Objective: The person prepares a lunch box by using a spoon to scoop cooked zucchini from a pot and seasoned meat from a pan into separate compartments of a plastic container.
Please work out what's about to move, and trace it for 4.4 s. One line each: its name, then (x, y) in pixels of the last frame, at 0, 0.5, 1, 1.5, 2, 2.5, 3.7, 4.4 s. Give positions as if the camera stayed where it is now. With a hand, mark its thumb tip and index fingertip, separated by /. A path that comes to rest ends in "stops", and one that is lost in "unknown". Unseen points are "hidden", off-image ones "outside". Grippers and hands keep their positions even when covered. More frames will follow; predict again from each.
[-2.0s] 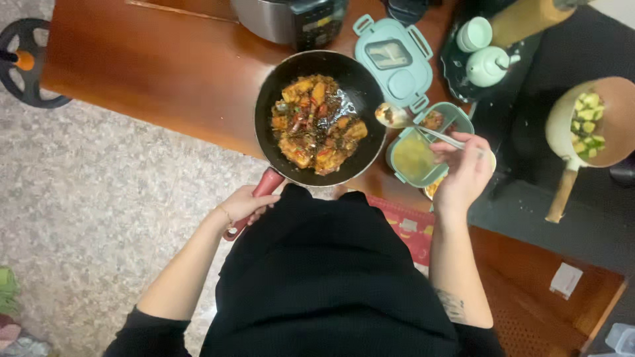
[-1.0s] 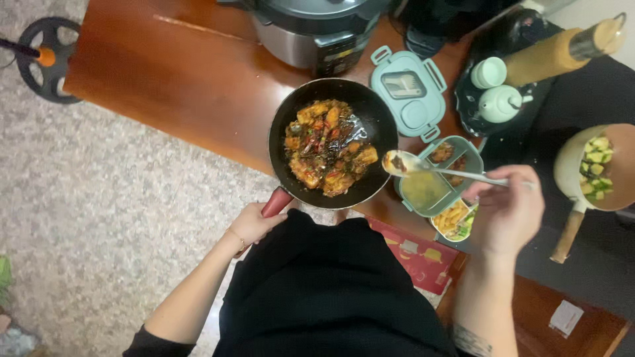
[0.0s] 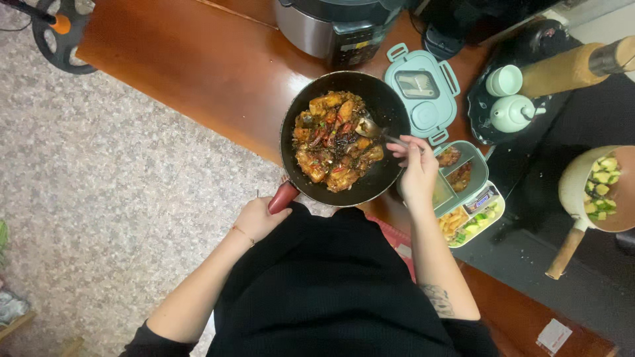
metal spoon: (387, 137) (392, 138) (372, 142) (373, 134) (373, 139) (498, 201) (412, 168) (368, 137)
right hand: (414, 145)/(401, 138) (428, 150)/(413, 142) (401, 148)/(387, 142) (396, 144)/(383, 136) (411, 152)/(399, 143) (524, 229)/(511, 218) (454, 182)/(438, 174) (393, 145)/(380, 140)

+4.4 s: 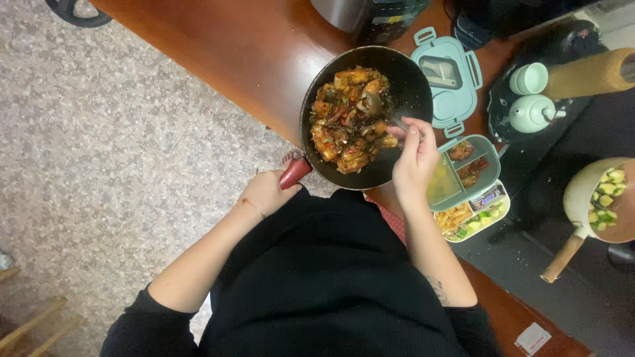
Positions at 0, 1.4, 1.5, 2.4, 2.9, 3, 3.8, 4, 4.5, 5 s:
metal spoon: (391, 117) (370, 136) (367, 135) (383, 132) (436, 129) (427, 120) (364, 113) (371, 117) (378, 126) (385, 131)
right hand: (416, 128)/(403, 121) (385, 144)/(377, 141) (380, 143)/(374, 140) (416, 138)/(400, 136) (475, 139)/(457, 134) (465, 134)/(448, 128) (368, 105)/(367, 109) (390, 102)/(381, 108) (407, 119)/(394, 123) (418, 134)/(405, 131)

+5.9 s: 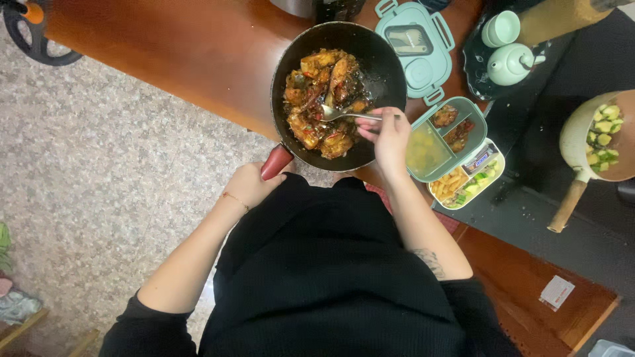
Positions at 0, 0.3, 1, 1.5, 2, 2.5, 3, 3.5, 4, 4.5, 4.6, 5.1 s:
metal spoon: (355, 116) (363, 116) (410, 125) (405, 123) (407, 124) (439, 135) (495, 156) (491, 152) (485, 152) (481, 158) (482, 157) (490, 163)
small piece of seasoned meat: hidden hidden (362, 114) (358, 115) (355, 117) (388, 118) (465, 137) stops
left hand: (284, 180)/(271, 177) (284, 179)/(271, 176) (278, 179)/(266, 177) (270, 144)/(267, 136) (338, 115)/(335, 111) (374, 113)/(372, 111) (350, 100)/(350, 98) (317, 101)/(316, 99) (316, 102)/(314, 94) (329, 105)/(324, 93) (327, 108)/(324, 96) (332, 132)/(329, 123)
right hand: (388, 110)/(374, 112) (402, 113)/(388, 115) (451, 123)/(436, 124) (452, 120)/(436, 123) (457, 122)/(438, 124) (491, 143)/(473, 142) (516, 176)/(506, 172) (488, 176)/(486, 166) (482, 175)/(481, 167) (486, 176)/(482, 170) (487, 177)/(483, 170) (497, 185)/(492, 180)

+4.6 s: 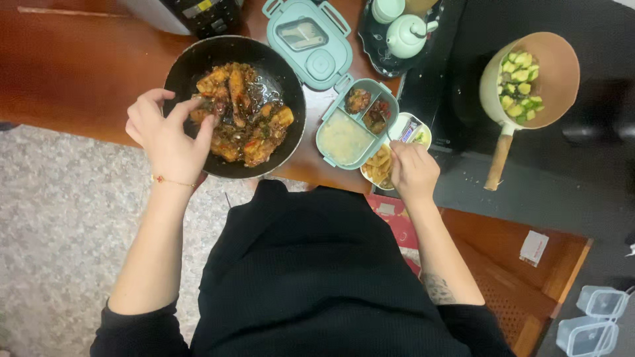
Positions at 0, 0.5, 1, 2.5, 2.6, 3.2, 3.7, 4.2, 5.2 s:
metal spoon: (386, 134) (391, 138) (397, 135) (399, 138) (399, 139) (429, 124) (364, 123) (279, 116) (183, 103)
left hand: (211, 119)/(199, 108) (222, 141)/(211, 133) (329, 159)/(318, 156) (332, 156)/(327, 162) (332, 155)/(327, 161) (333, 155)/(326, 161) (277, 188)/(283, 176) (171, 198)/(154, 182) (189, 203)/(188, 205)
right hand: (395, 152)/(392, 146) (401, 158)/(399, 155) (408, 166)/(404, 157) (413, 164)/(408, 153) (413, 161)/(410, 152) (468, 134)/(452, 132) (404, 129)/(393, 131) (301, 124)/(295, 125) (199, 106)/(197, 108)

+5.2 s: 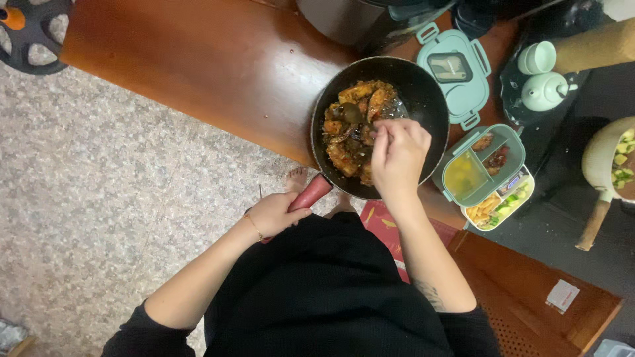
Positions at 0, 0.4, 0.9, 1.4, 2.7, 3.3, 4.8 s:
metal spoon: (365, 121) (414, 145) (399, 148) (392, 150) (389, 148) (407, 136) hidden
right hand: (385, 128)/(378, 128) (429, 150)/(425, 147) (407, 149)/(406, 152) (399, 152)/(397, 154) (395, 150)/(395, 148) (435, 138)/(423, 137) outside

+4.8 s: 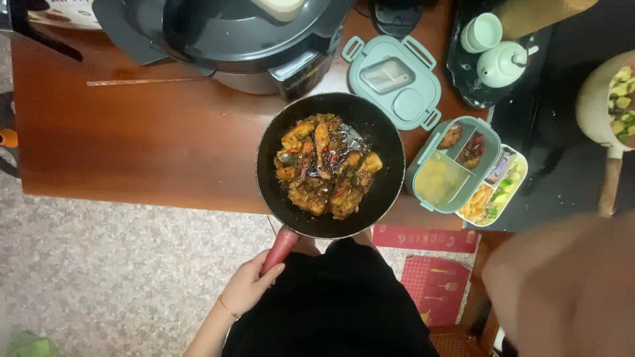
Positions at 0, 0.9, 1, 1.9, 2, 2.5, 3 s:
metal spoon: hidden (325, 148) (325, 149) (299, 162) (299, 161) (307, 143) (329, 141)
right hand: outside (338, 169)/(337, 163) (339, 172)/(338, 166) (312, 172)/(307, 169) (318, 175)/(311, 171) (319, 159)/(314, 155) (343, 150)/(342, 148)

